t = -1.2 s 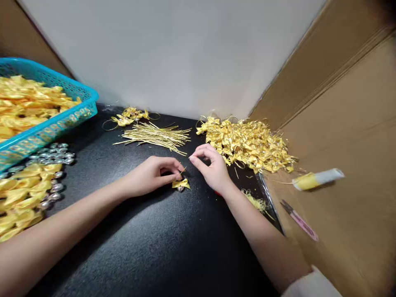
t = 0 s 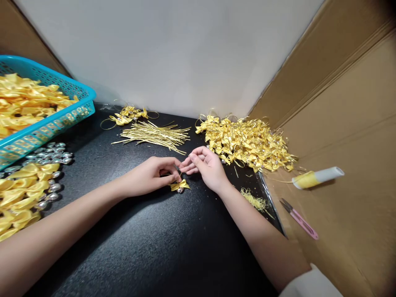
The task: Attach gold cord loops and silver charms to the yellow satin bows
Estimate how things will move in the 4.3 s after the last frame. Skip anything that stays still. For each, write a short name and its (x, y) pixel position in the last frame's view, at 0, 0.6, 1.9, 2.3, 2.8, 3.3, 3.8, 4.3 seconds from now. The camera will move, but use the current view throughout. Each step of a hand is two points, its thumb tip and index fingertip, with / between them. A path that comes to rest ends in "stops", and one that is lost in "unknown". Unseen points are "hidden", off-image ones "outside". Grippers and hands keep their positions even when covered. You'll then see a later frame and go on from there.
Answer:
yellow satin bow with gold loop and silver charm: (180, 186) (179, 188) (179, 191) (179, 191) (178, 192) (178, 195) (184, 191) hidden
left hand: (181, 178)/(183, 176) (177, 184)/(183, 175) (179, 185)/(175, 189) (178, 186)/(177, 188) (180, 189)/(178, 185) (180, 191)/(181, 180) (187, 187)/(186, 184) unknown
right hand: (188, 153)/(190, 157) (186, 153)/(191, 158) (183, 156)/(187, 160) (184, 155)/(188, 160) (184, 155)/(189, 159) (189, 150)/(194, 155) (189, 156)/(190, 153) (292, 216)/(296, 212)

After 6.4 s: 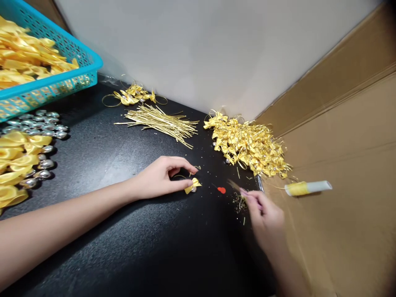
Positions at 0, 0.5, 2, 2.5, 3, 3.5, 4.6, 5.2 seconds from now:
pink thread snips: (243, 193) (291, 215) (295, 216) stops
needle with thin yellow thread: (197, 167) (187, 160) stops
left hand: (195, 182)/(197, 174) (188, 186)/(175, 194) (194, 192)/(192, 192) (196, 191)/(196, 192) (197, 188)/(195, 192) (195, 190)/(193, 191) (194, 193)/(190, 194) (193, 193)/(191, 195)
right hand: (249, 196)/(244, 199) (285, 211)/(286, 209) (198, 194)/(198, 193) (201, 189)/(199, 193) (203, 189)/(202, 193) (201, 192)/(201, 190) (203, 194)/(202, 197) (204, 193)/(204, 198)

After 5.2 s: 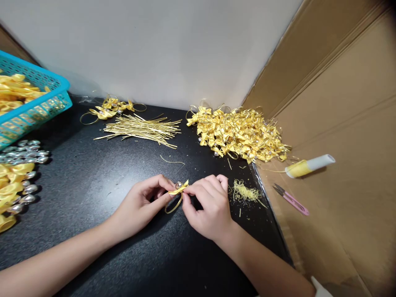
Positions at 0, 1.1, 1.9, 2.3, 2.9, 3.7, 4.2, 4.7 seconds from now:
yellow satin bow with gold loop and silver charm: (179, 189) (180, 189) (182, 196) (208, 194) (223, 190) (222, 191) (222, 193) (223, 196)
pink thread snips: (291, 200) (291, 200) (287, 198) (289, 194) (238, 206) (236, 201) (234, 202) (234, 206)
left hand: (175, 194)/(175, 195) (179, 194)/(174, 199) (184, 195)/(183, 188) (209, 195)/(197, 193) (227, 195)/(223, 188) (225, 199)/(222, 191) (225, 200)/(223, 194) (225, 202)/(223, 197)
right hand: (186, 192)/(186, 197) (188, 190)/(190, 199) (287, 202)/(288, 197) (292, 196)/(287, 197) (229, 210)/(232, 203) (231, 202)/(231, 204) (230, 204)/(231, 205) (230, 208)/(230, 211)

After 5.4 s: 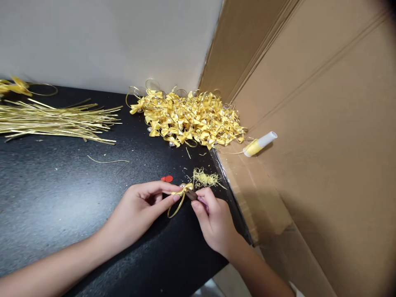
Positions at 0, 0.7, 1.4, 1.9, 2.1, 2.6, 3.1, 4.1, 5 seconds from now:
yellow satin bow with gold loop and silver charm: (184, 190) (184, 190) (184, 190) (183, 189) (183, 188) (181, 189) (172, 186) (171, 191) (172, 188)
pink thread snips: (197, 199) (196, 199) (197, 200) (202, 197) (241, 182) (244, 182) stops
left hand: (182, 197)/(184, 193) (183, 196)/(185, 195) (184, 195)/(184, 198) (184, 195)/(184, 196) (182, 194)/(183, 194) (178, 196)/(178, 195) (163, 195)/(169, 194) (171, 195)/(165, 202) (171, 186)/(161, 197)
right hand: (194, 203)/(192, 203) (193, 203)/(192, 203) (195, 201)/(192, 203) (203, 198)/(200, 199) (234, 182)/(233, 182) (228, 181)/(228, 175) (179, 188)/(180, 191) (178, 190)/(182, 198) (188, 173)/(189, 180)

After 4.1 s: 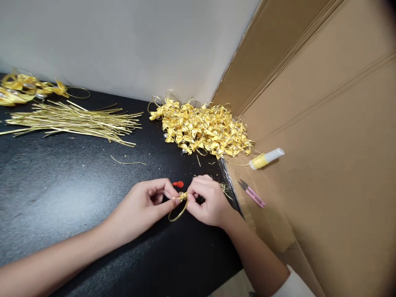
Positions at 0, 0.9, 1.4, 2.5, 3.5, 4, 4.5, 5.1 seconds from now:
yellow satin bow with gold loop and silver charm: (183, 196) (187, 194) (184, 192) (221, 138) hidden hidden hidden hidden
needle with thin yellow thread: (127, 163) (127, 163) (127, 163) (127, 163) (120, 149) (182, 178) (200, 197) (197, 195)
left hand: (183, 200)/(176, 207) (186, 192)/(175, 201) (182, 196)/(179, 195) (182, 215)/(179, 222) (123, 175)/(129, 159) (181, 195)/(177, 207) (203, 204)/(188, 219) (201, 207)/(184, 219)
right hand: (190, 196)/(193, 204) (203, 180)/(202, 187) (198, 180)/(194, 180) (216, 140)/(220, 127) (117, 150)/(126, 154) (188, 176)/(186, 179) (242, 174)/(244, 170) (204, 189)/(202, 196)

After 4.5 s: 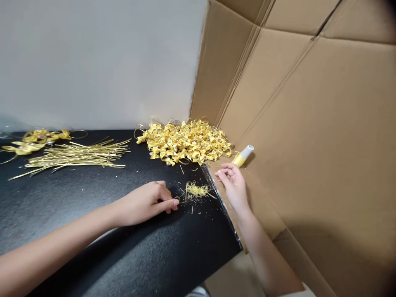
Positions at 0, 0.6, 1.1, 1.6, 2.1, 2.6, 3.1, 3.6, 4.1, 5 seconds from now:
red needle threader: (164, 193) (164, 193) (164, 193) (164, 193) (164, 193) (164, 193) (161, 194) (141, 201) (123, 223) (117, 222)
left hand: (181, 204)/(171, 219) (180, 206)/(168, 220) (141, 197)/(131, 206) (129, 197)/(108, 215) (122, 201)/(108, 211) (111, 208)/(103, 205) (120, 205)/(119, 201) (133, 204)/(138, 200) (113, 221)/(117, 224) (102, 226)/(111, 225)
right hand: (214, 173)/(217, 169) (183, 192)/(182, 197) (211, 173)/(210, 179) (209, 173)/(212, 178) (217, 164)/(215, 167) (164, 200)/(169, 186) (161, 196)/(165, 195) (142, 197)/(143, 206) (126, 217)/(126, 227) (120, 216)/(120, 226)

